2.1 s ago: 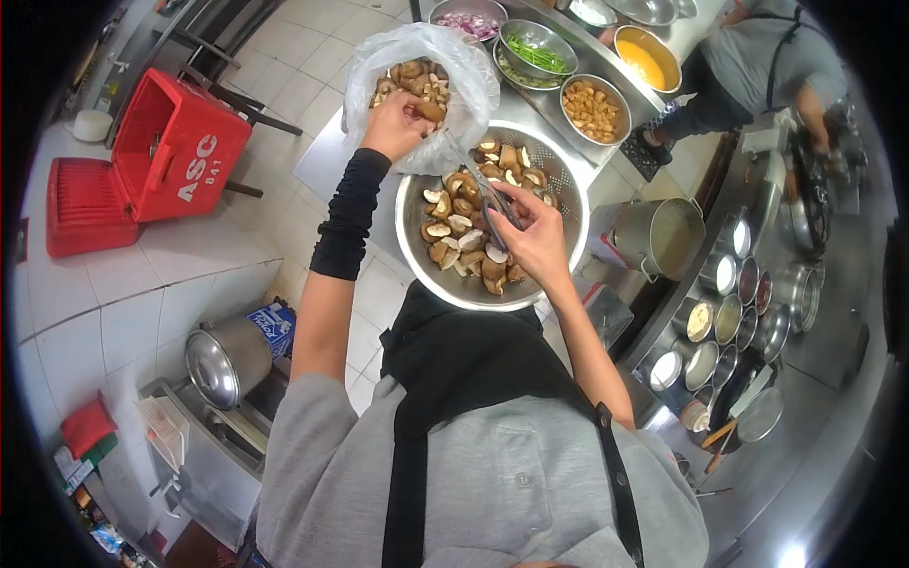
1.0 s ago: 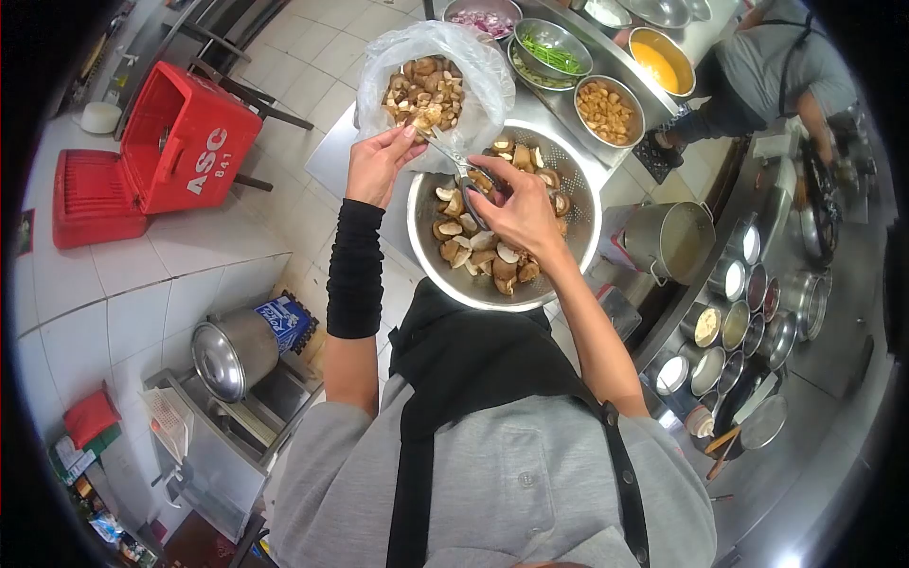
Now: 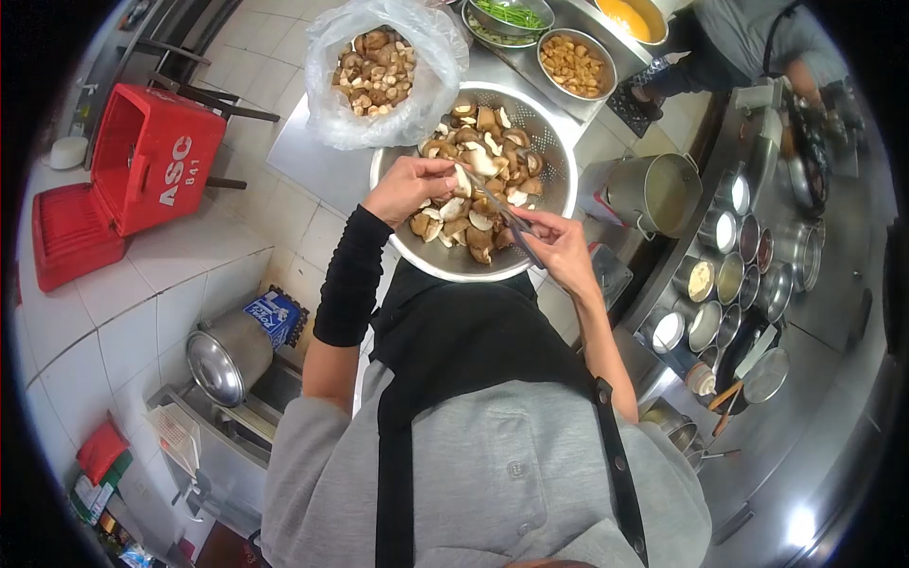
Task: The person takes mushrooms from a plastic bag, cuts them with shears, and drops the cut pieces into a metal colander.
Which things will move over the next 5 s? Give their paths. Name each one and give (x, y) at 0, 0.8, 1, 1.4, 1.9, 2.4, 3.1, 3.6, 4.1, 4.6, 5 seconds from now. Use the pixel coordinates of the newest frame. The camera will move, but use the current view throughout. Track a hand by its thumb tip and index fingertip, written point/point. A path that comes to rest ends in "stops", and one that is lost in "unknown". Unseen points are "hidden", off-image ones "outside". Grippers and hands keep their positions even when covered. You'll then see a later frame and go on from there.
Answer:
metal kitchen shears: (501, 210) (552, 212) (526, 196) (511, 191) (502, 158) (439, 130) (432, 126) (427, 124) (422, 113) (433, 106) (433, 126)
brown mushroom: hidden hidden hidden hidden (379, 62) (374, 86) (379, 99) (370, 101) (370, 102) (358, 102) (365, 113)
left hand: (456, 183)/(466, 177) (397, 83)/(398, 61) (387, 44)/(378, 39) (395, 39)/(376, 31) (387, 68)/(386, 49) (372, 97)/(364, 69) (360, 95)/(372, 86) (355, 91)/(370, 90) (359, 97)/(369, 86) (361, 103)/(373, 74) (357, 83)/(371, 96)
right hand: (521, 237)/(513, 213) (551, 227)/(556, 200) (531, 225)/(533, 196) (519, 224)/(521, 195) (505, 187)/(507, 156) (456, 163)/(457, 126) (452, 149)/(443, 115) (447, 147)/(439, 115) (444, 140)/(435, 113) (448, 135)/(447, 104) (448, 153)/(449, 121)

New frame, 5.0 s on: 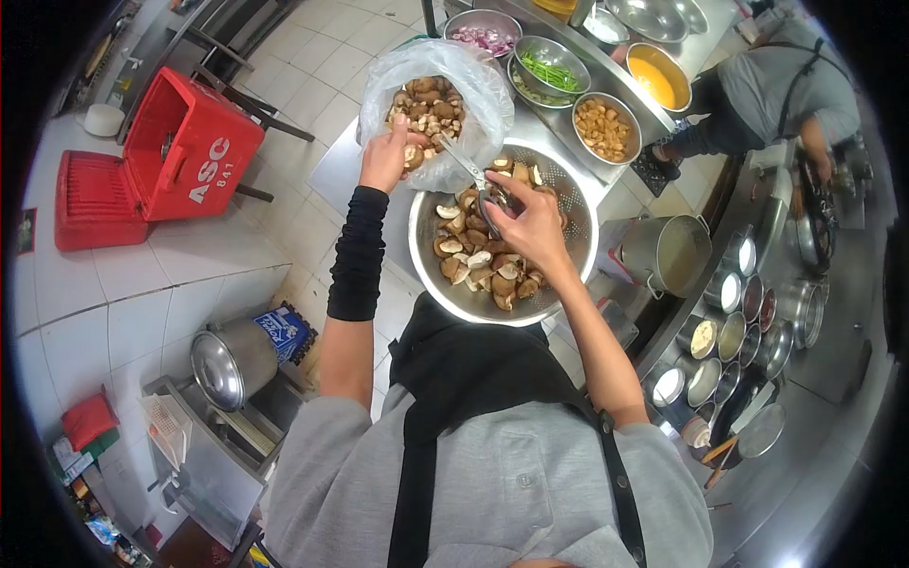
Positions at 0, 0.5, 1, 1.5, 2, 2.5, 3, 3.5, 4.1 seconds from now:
metal kitchen shears: (479, 179) (495, 203) (519, 252) (528, 269) (580, 275) (533, 244) (477, 178) (471, 182) (517, 233)
brown mushroom: (413, 155) (425, 146) (487, 204) (499, 221) hidden hidden hidden hidden hidden
brown mushroom: hidden hidden hidden hidden hidden hidden (433, 131) (424, 153) (476, 197)
left hand: (410, 126)/(420, 139) (424, 152)/(416, 125) (480, 211)/(487, 202) (485, 226)/(498, 224) (474, 203)/(480, 174) (452, 112)/(439, 100) (423, 139)/(427, 125) (414, 147)/(422, 143) (475, 204)/(481, 195)
right hand: (489, 206)/(493, 176) (496, 233)/(503, 203) (515, 277)/(522, 247) (527, 290)/(530, 265) (573, 288)/(580, 268) (537, 268)/(540, 241) (485, 212)/(490, 181) (486, 205)/(482, 179) (521, 262)/(524, 231)

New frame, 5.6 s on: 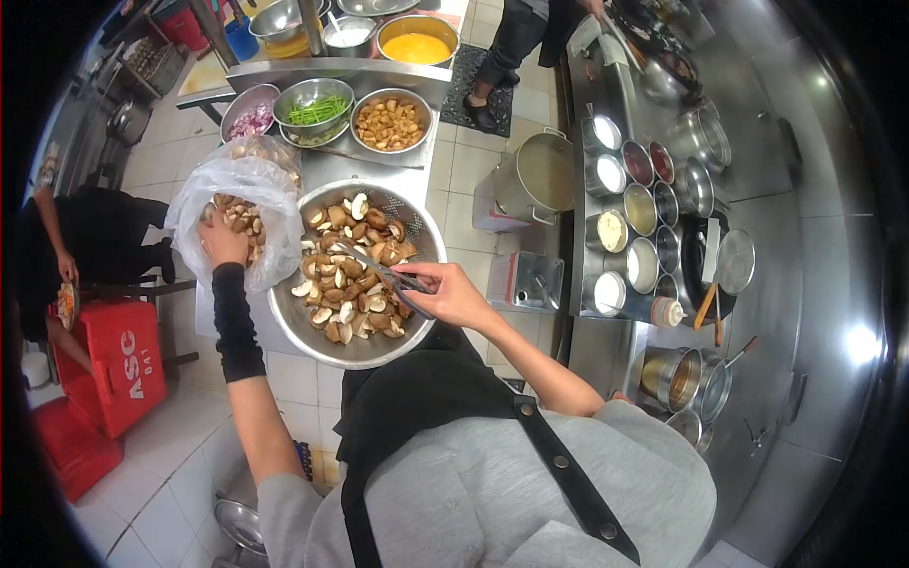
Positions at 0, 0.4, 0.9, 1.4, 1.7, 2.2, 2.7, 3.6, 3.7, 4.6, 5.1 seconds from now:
metal kitchen shears: (384, 273) (380, 271) (381, 268) (284, 263) (276, 262) (295, 253) (351, 282) (396, 268) (377, 272) (278, 274) (278, 271)
brown mushroom: hidden hidden (230, 220) (233, 233) (234, 245) (227, 256) (310, 265) hidden hidden hidden hidden
left hand: (234, 228)/(217, 202) (244, 240)/(230, 212) (243, 225)/(239, 205) (228, 244)/(227, 227) (230, 253)/(229, 237) (225, 255)/(224, 240) (309, 278)/(315, 265) (238, 227)/(232, 211) (238, 228)/(233, 214) (227, 262)/(231, 256) (220, 271)/(224, 265)
right hand: (408, 295)/(397, 271) (405, 293)/(395, 269) (396, 287)/(389, 263) (308, 287)/(298, 255) (294, 280)/(285, 251) (311, 270)/(304, 247) (368, 306)/(354, 278) (411, 286)/(399, 260) (394, 292)/(383, 265) (299, 297)/(291, 268) (291, 287)/(284, 265)

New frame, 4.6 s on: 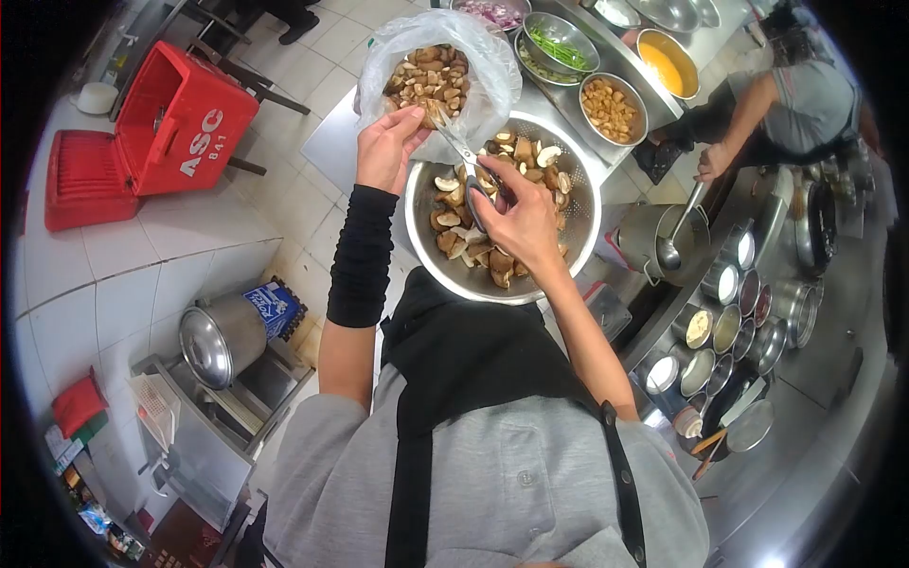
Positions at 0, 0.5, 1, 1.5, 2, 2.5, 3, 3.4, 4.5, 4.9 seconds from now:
metal kitchen shears: (470, 160) (468, 157) (470, 150) (493, 191) (528, 236) (573, 259) (593, 234) (598, 237) (501, 149) (478, 137)
brown mushroom: (428, 116) (405, 118) (403, 118) (431, 141) (498, 195) hidden hidden hidden hidden hidden
brown mushroom: hidden hidden hidden hidden hidden hidden hidden hidden (447, 76) (440, 95)
left hand: (416, 111)/(419, 108) (395, 113)/(399, 111) (402, 116)/(399, 110) (426, 146)/(428, 136) (493, 199)/(498, 202) (489, 209)/(496, 187) (394, 112)/(400, 85) (390, 136)/(387, 95) (434, 78)/(438, 65) (426, 94)/(428, 89)
right hand: (478, 196)/(485, 164) (472, 180)/(474, 155) (479, 181)/(486, 154) (490, 220)/(495, 190) (526, 260)/(530, 233) (568, 272)/(570, 249) (588, 246)/(598, 229) (586, 249)/(601, 242) (507, 184)/(514, 149) (487, 170)/(491, 140)

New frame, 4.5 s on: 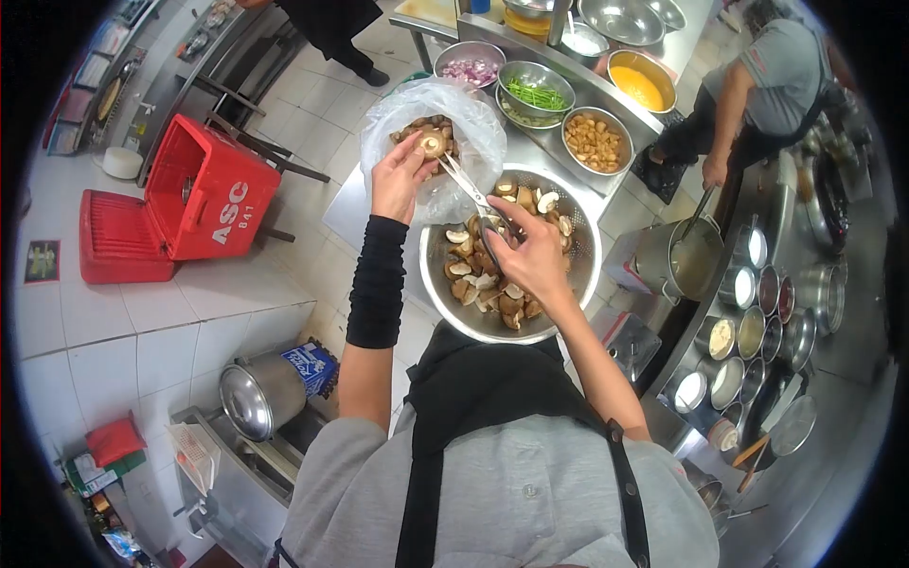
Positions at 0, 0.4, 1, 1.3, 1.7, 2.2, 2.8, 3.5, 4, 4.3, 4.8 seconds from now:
metal kitchen shears: (481, 203) (463, 195) (488, 209) (503, 235) (524, 277) (548, 290) (540, 264) (489, 212) (469, 210) (474, 210) (519, 250)
brown mushroom: (432, 143) (430, 161) (421, 162) (476, 195) (498, 233) hidden hidden hidden hidden hidden hidden
brown mushroom: hidden hidden hidden hidden hidden hidden hidden (438, 162) (432, 178) (421, 180) (488, 209)
left hand: (420, 147)/(423, 134) (417, 162)/(420, 156) (418, 163)/(420, 152) (466, 201)/(474, 189) (493, 240)/(503, 238) (485, 257)/(492, 234) (448, 173)/(440, 140) (433, 173)/(429, 153) (423, 185)/(424, 172) (414, 184)/(415, 176) (482, 218)/(489, 215)
right hand: (492, 233)/(494, 201) (475, 223)/(475, 195) (486, 233)/(495, 214) (508, 264)/(513, 240) (525, 296)/(528, 276) (550, 308)/(550, 290) (547, 292)/(547, 270) (499, 248)/(503, 215) (484, 238)/(481, 208) (487, 229)/(488, 203) (516, 275)/(522, 248)

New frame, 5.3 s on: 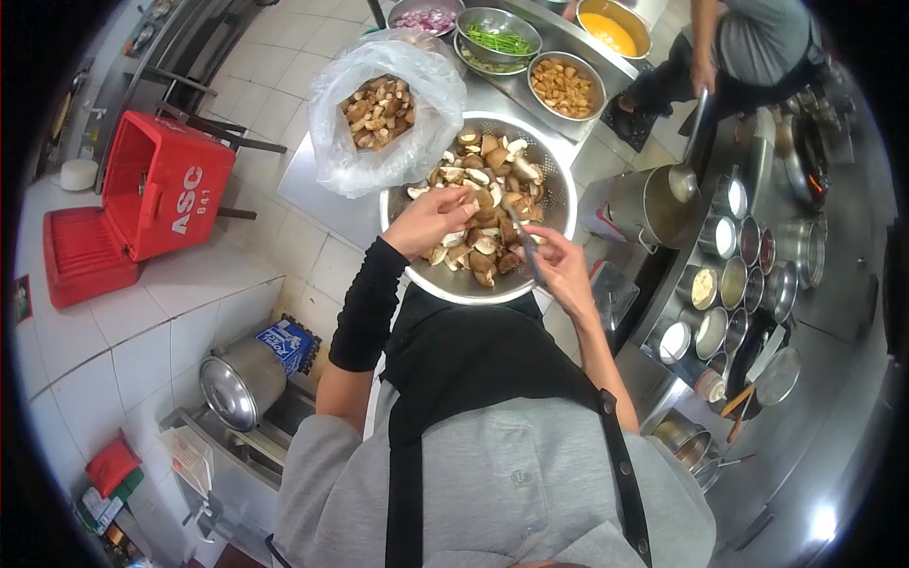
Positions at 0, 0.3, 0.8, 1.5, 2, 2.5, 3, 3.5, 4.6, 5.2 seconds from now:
metal kitchen shears: (523, 236) (549, 226) (492, 209) (442, 176) (508, 186) (506, 199) (431, 184) (411, 171) (560, 210) (485, 193)
brown mushroom: hidden hidden (380, 109) (404, 125) (438, 126) (419, 124) (372, 136) (367, 137) hidden hidden
left hand: (471, 206)/(474, 190) (402, 127)/(400, 120) (380, 118)/(383, 102) (375, 134)/(375, 118) (426, 129)/(434, 114) (435, 125)/(425, 110) (360, 136)/(368, 121) (359, 142)/(361, 137) (378, 129)/(377, 115) (386, 106)/(394, 89)
right hand: (527, 255)/(524, 232) (550, 243)/(549, 217) (499, 232)/(501, 200) (461, 210)/(460, 176) (514, 214)/(520, 185) (512, 224)/(517, 193) (446, 217)/(449, 185) (425, 198)/(426, 168) (560, 224)/(560, 198) (495, 222)/(499, 194)

